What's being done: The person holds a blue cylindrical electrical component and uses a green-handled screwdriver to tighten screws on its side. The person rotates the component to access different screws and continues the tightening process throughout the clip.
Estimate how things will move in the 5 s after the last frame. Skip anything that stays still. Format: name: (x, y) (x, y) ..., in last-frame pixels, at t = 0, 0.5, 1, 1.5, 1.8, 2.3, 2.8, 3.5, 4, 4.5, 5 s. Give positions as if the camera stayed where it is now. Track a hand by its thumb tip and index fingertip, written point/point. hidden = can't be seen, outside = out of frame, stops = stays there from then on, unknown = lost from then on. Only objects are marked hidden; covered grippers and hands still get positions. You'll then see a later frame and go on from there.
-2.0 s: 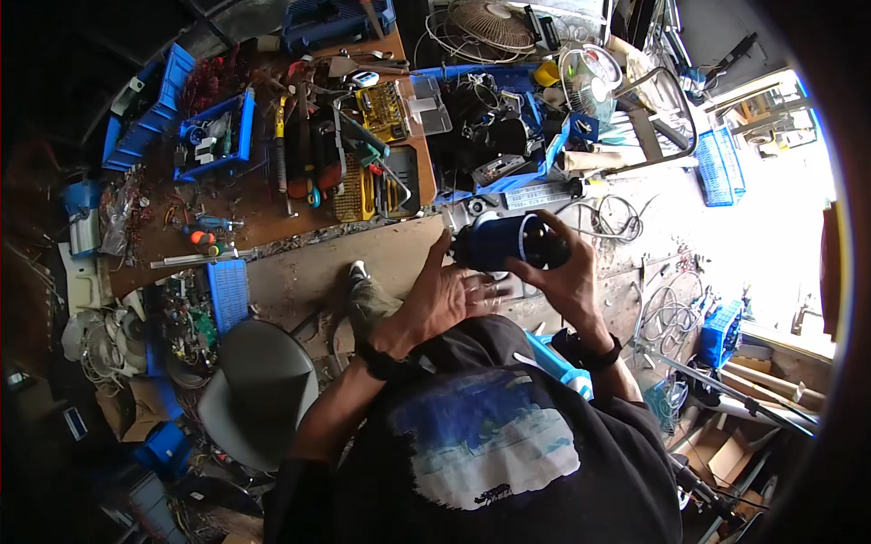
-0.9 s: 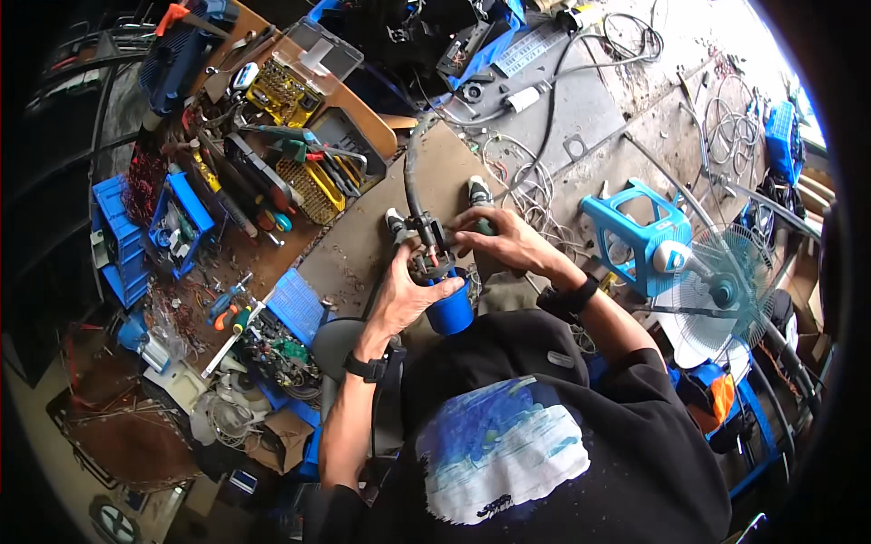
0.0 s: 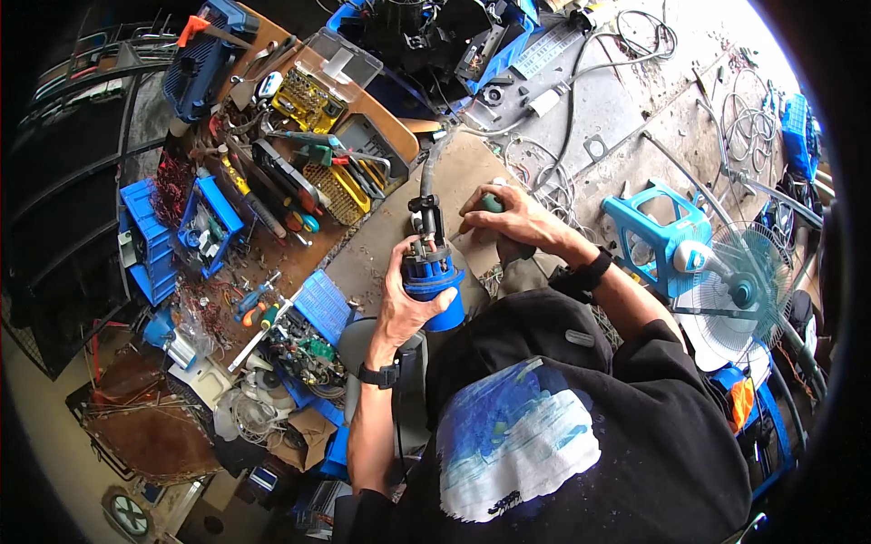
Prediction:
blue cylindrical electrical plug with grey cable: (433, 283) (427, 285) (424, 285) (423, 282) (425, 280) (425, 282) (412, 278) (421, 284) stops
green-handled screwdriver: (501, 231) (541, 218) (516, 232) (502, 238) (503, 238) (516, 256) (488, 245) (492, 236) (497, 239) (497, 243) (499, 230)
left hand: (456, 292)/(423, 237) (448, 301)/(417, 244) (439, 292)/(415, 248) (438, 286)/(415, 246) (441, 283)/(417, 245) (449, 287)/(415, 240) (432, 283)/(408, 246) (439, 288)/(410, 253) (441, 295)/(414, 258) stops
right hand: (469, 217)/(465, 219) (547, 155)/(537, 169) (538, 225)/(545, 209) (521, 235)/(527, 220) (521, 240)/(524, 222) (522, 263)/(517, 266) (496, 260)/(485, 234) (507, 234)/(511, 192) (518, 241)/(520, 196) (517, 249)/(514, 207) (514, 229)/(518, 192)

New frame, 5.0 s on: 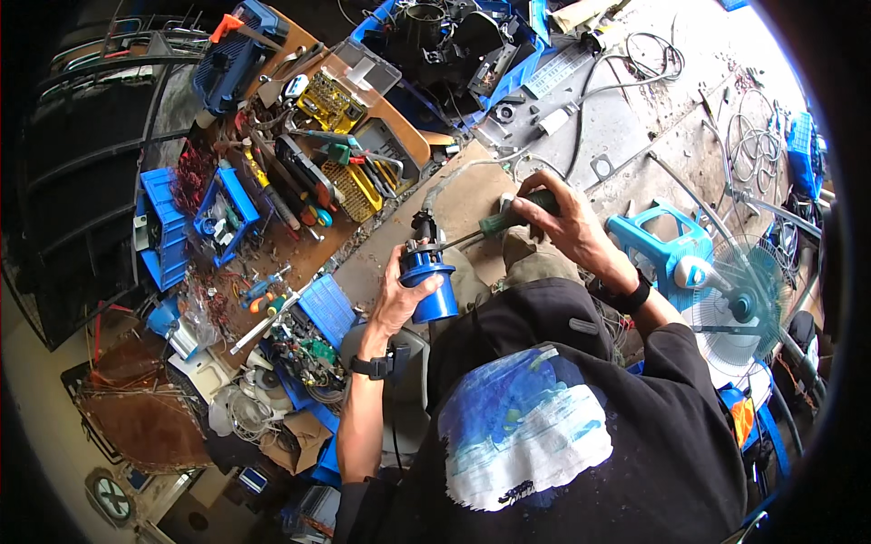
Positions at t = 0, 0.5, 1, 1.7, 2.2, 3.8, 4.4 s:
right hand: (511, 221)/(517, 190) (515, 212)/(513, 187) (520, 211)/(518, 187) (519, 210)/(522, 191) (521, 216)/(518, 199) (511, 219)/(507, 194) (511, 226)/(508, 207)

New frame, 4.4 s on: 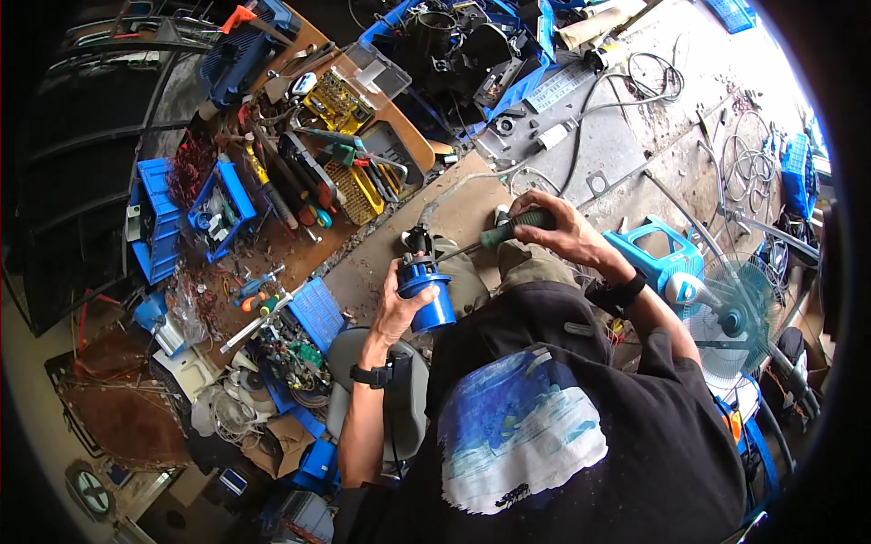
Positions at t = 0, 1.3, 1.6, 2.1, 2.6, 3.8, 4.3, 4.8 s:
blue cylindrical electrical plug with grey cable: (425, 287) (423, 291) (419, 299) (409, 299) (416, 300) (421, 310) (299, 257) (263, 220)
green-handled screwdriver: (497, 235) (491, 249) (484, 257) (470, 252) (483, 252) (519, 260) (457, 220) (352, 208)
left hand: (436, 290)/(421, 257) (439, 295)/(419, 263) (437, 300)/(414, 269) (424, 303)/(406, 268) (434, 303)/(413, 267) (442, 318)/(413, 266) (330, 280)/(310, 189) (271, 237)/(270, 179)
right hand: (517, 234)/(514, 216) (509, 237)/(517, 239) (504, 249)/(509, 238) (488, 235)/(485, 214) (503, 235)/(500, 217) (541, 242)/(535, 228) (478, 247)/(482, 209) (373, 187)/(374, 195)

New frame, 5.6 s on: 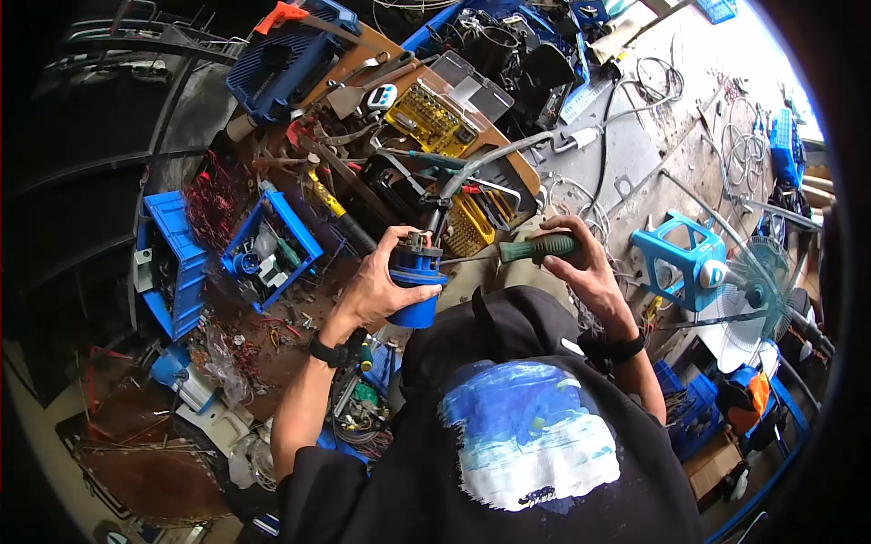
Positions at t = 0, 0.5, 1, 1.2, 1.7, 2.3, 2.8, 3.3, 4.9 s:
blue cylindrical electrical plug with grey cable: (415, 279) (415, 279) (417, 281) (414, 279) (418, 275) (436, 264) (442, 261) (444, 254) (451, 246)
green-handled screwdriver: (514, 252) (514, 260) (514, 267) (509, 270) (515, 268) (490, 261) (494, 250) (497, 243) (499, 255)
left hand: (436, 291)/(422, 235) (436, 294)/(423, 236) (436, 295)/(424, 237) (435, 294)/(423, 236) (436, 292)/(427, 235) (458, 279)/(442, 222) (461, 275)/(446, 219) (463, 268)/(445, 212) (453, 276)/(456, 210)
right hand: (544, 249)/(542, 232) (542, 258)/(539, 243) (536, 270)/(538, 253) (532, 270)/(531, 260) (536, 280)/(540, 260) (468, 261)/(473, 257) (467, 253)/(469, 256) (468, 248)/(470, 250) (469, 210)/(471, 205)

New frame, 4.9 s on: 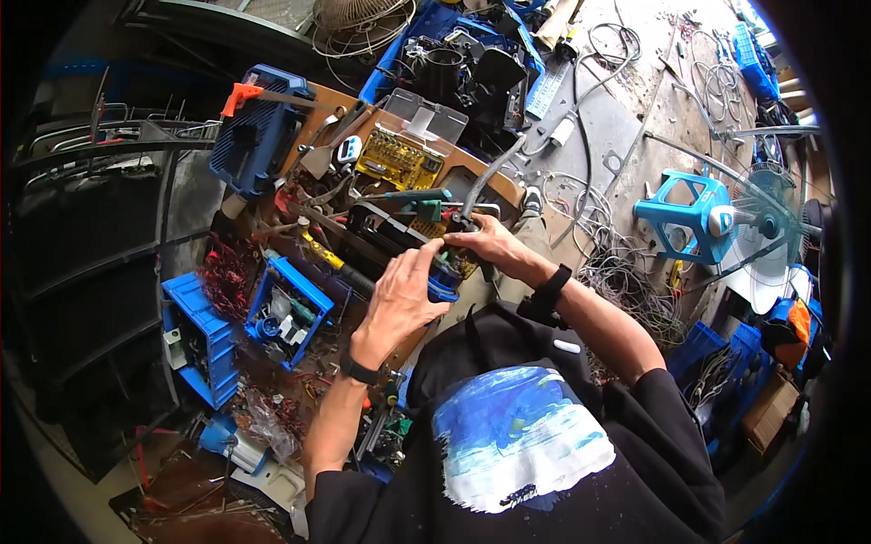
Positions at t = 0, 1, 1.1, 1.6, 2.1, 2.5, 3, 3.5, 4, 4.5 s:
blue cylindrical electrical plug with grey cable: (438, 273) (426, 288) (426, 288) (428, 299) (446, 296) (439, 292) (439, 291) (441, 287) (440, 280) (433, 273)
green-handled screwdriver: (487, 269) (497, 281) (497, 285) (492, 285) (551, 227) (539, 262) (521, 272) (509, 285) (519, 293) (516, 277)
left hand: (446, 300)/(432, 239) (433, 324)/(405, 266) (428, 325)/(406, 267) (414, 296)/(443, 284) (465, 310)/(446, 259) (462, 307)/(436, 256) (464, 304)/(438, 257) (464, 306)/(428, 255) (460, 298)/(425, 247) (454, 287)/(417, 238)
right hand: (446, 235)/(451, 229) (460, 242)/(451, 234) (461, 244)/(451, 235) (453, 247)/(446, 237) (568, 185)/(561, 188) (573, 235)/(567, 240) (543, 255)/(540, 254) (517, 281)/(544, 276) (535, 293)/(529, 304) (531, 296)/(519, 269)

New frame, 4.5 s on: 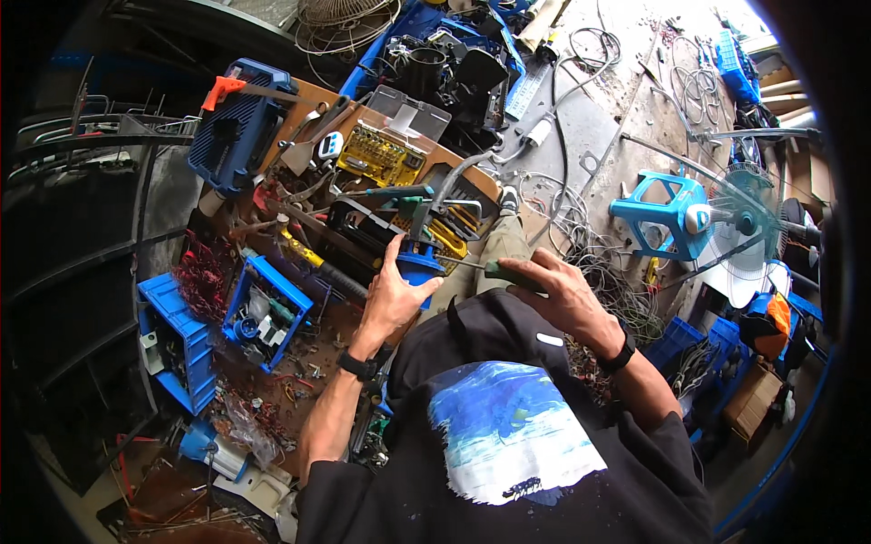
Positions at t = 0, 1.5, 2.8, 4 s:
left hand: (438, 283)/(400, 235) (449, 286)/(415, 243) stops
right hand: (516, 290)/(504, 263) (517, 271)/(517, 233) (522, 265)/(528, 226) (528, 263)/(531, 226)

